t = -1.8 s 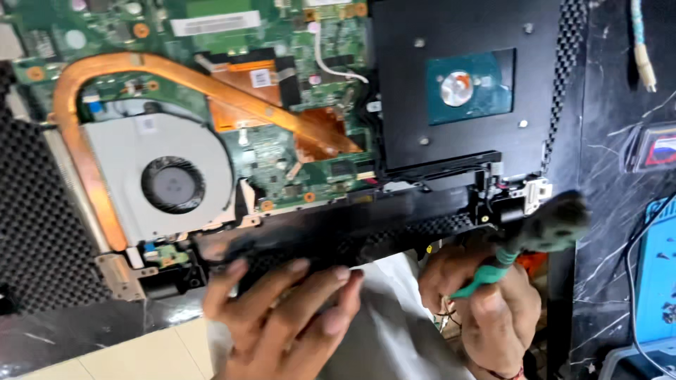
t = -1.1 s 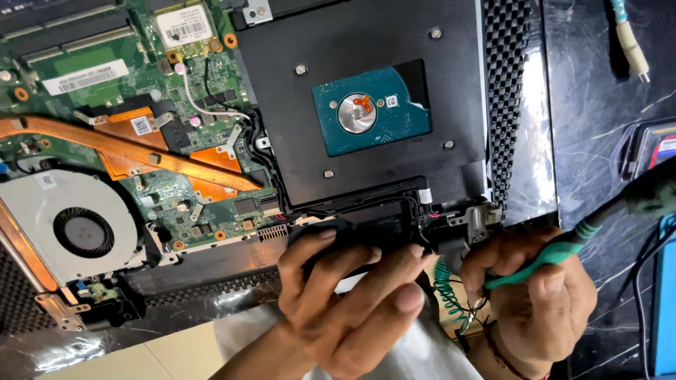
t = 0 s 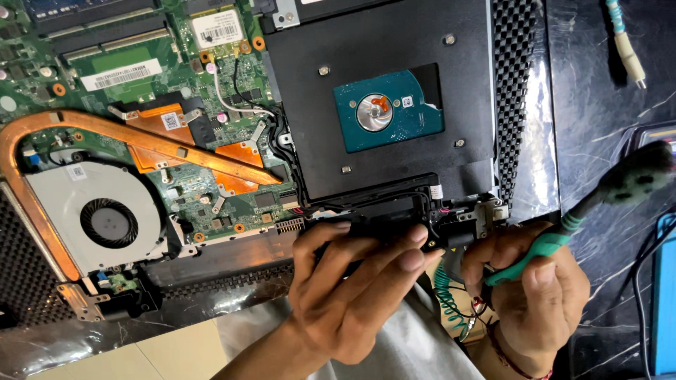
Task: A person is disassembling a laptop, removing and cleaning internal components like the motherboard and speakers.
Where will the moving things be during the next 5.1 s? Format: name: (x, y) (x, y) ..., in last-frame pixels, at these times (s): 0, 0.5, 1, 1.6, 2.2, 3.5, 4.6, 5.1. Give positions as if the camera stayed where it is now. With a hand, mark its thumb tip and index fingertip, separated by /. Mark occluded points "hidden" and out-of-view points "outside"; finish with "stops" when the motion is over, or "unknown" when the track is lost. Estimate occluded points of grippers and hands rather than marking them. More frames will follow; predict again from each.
green-handled toothbrush: (566, 226) (554, 248) (445, 280) (274, 296) (266, 283) (263, 284) (299, 258) (342, 263)
left hand: (435, 256)/(413, 261) (411, 285)/(410, 276) (154, 329)/outside (156, 307)/outside (143, 312)/outside (151, 309)/outside (117, 324)/outside (92, 321)/outside
right hand: (541, 265)/(502, 262) (528, 278)/(494, 265) (429, 293)/(407, 278) (253, 334)/(271, 320) (247, 321)/(263, 312) (244, 323)/(258, 315) (283, 287)/(289, 285) (323, 280)/(327, 276)

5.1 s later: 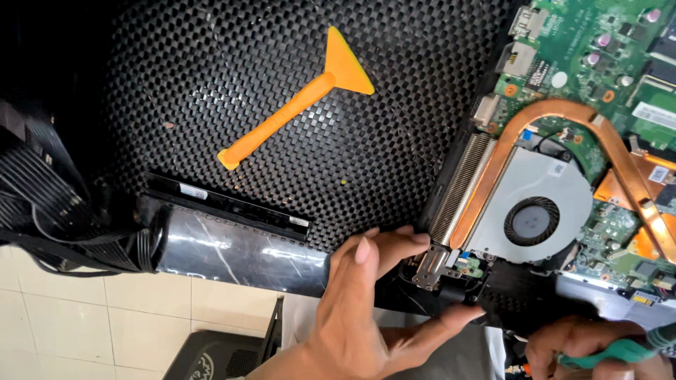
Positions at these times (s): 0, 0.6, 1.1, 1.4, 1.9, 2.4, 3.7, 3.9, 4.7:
green-handled toothbrush: (644, 344) (642, 326) (640, 325) (639, 328) (638, 329) (638, 330) (630, 351) (632, 352) (625, 321)
left hand: (477, 304)/(359, 250) (433, 278)/(354, 228) (437, 281)/(383, 229) (424, 278)/(374, 225) (426, 277)/(371, 215) (426, 274)/(371, 219) (419, 263)/(400, 199) (417, 267)/(399, 200) (425, 287)/(411, 198)
right hand: (613, 348)/(574, 335) (613, 348)/(570, 329) (608, 346)/(569, 330) (602, 346)/(566, 328) (604, 348)/(566, 332) (609, 349)/(567, 337) (568, 334)/(579, 360) (650, 329)/(602, 344) (597, 342)/(559, 328)

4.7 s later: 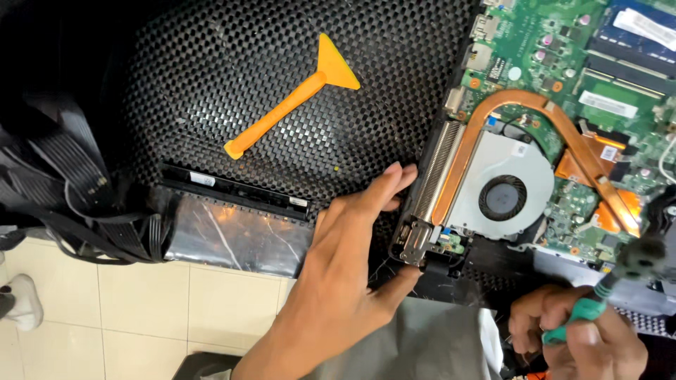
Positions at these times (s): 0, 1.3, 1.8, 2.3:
green-handled toothbrush: (600, 296) hidden hidden outside
opened laptop with exposed motherboard: (644, 172) (650, 173) (650, 170) (610, 167)
left hand: (410, 261)/(391, 172) (582, 85)/(514, 12) (564, 51)/outside (537, 31)/(523, 13)

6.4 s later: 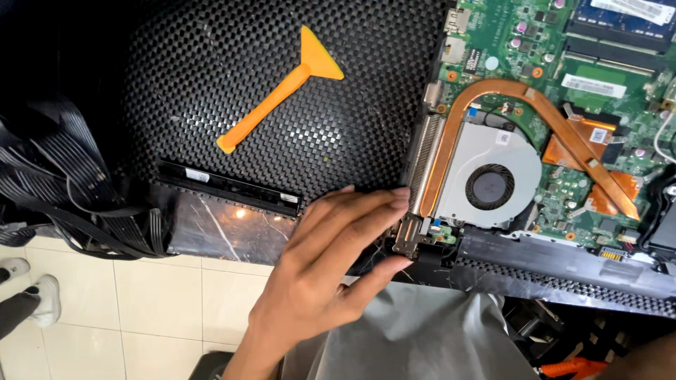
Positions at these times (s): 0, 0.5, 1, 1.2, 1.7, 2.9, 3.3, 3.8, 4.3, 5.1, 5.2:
green-handled toothbrush: hidden hidden outside (523, 253) (480, 291) (430, 333) (486, 345) (543, 343) (466, 300) (450, 328) (465, 332)
left hand: (407, 254)/(402, 208) (405, 250)/(398, 209) (440, 283)/(408, 218) (477, 333)/(427, 213) (461, 337)/(460, 287) (385, 283)/(391, 263) (397, 339)/(417, 301) (333, 344)/(393, 274) (280, 354)/(376, 261) (307, 344)/(383, 259) (308, 352)/(389, 260)

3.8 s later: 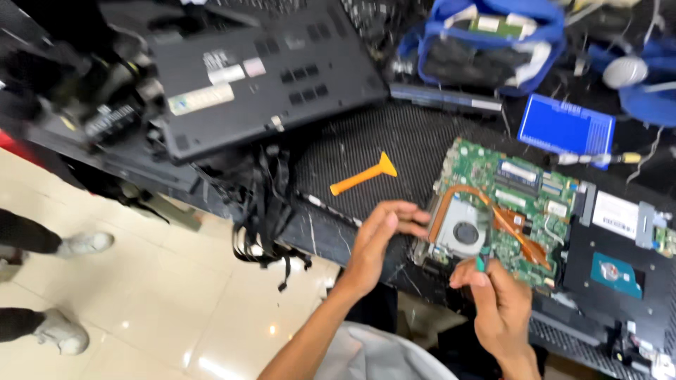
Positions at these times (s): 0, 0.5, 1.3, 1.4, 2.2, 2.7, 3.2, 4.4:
green-handled toothbrush: (481, 264) (454, 303) (444, 330) (454, 327) (424, 325) (443, 352) (444, 347) (445, 324)
left hand: (394, 215)/(416, 212) (378, 208)/(410, 206) (386, 212)/(413, 207) stops
right hand: (489, 272)/(469, 289) (450, 322)/(446, 323) (435, 344)/(437, 358) (443, 341)/(447, 359) (421, 346)/(444, 370) (438, 361)/outside (440, 359)/outside (442, 345)/(454, 368)

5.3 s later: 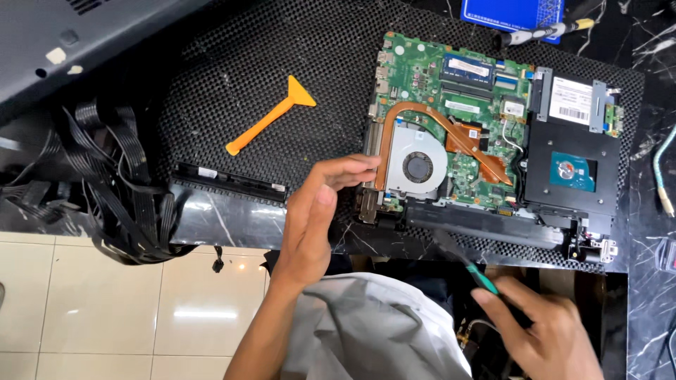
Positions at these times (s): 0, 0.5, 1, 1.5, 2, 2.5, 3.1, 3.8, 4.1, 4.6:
green-handled toothbrush: (475, 273) (421, 302) (450, 255) (412, 254) (396, 256) (411, 257) (418, 266) (429, 257) (433, 250) (439, 261)
left hand: (328, 187)/(366, 168) (300, 181)/(359, 171) (297, 186)/(351, 167) (296, 185)/(351, 167) (285, 182)/(351, 140) (286, 167)/(353, 141) (287, 165)/(356, 145) (289, 164)/(360, 147) (290, 165)/(359, 149) (290, 160)/(362, 143)
right hand: (476, 298)/(486, 297) (409, 324)/(415, 325) (455, 281)/(453, 289) (429, 277)/(418, 290) (414, 285)/(419, 288) (429, 276)/(435, 286) (436, 282)/(442, 301) (446, 280)/(448, 277) (455, 265)/(449, 292) (453, 271)/(451, 303)

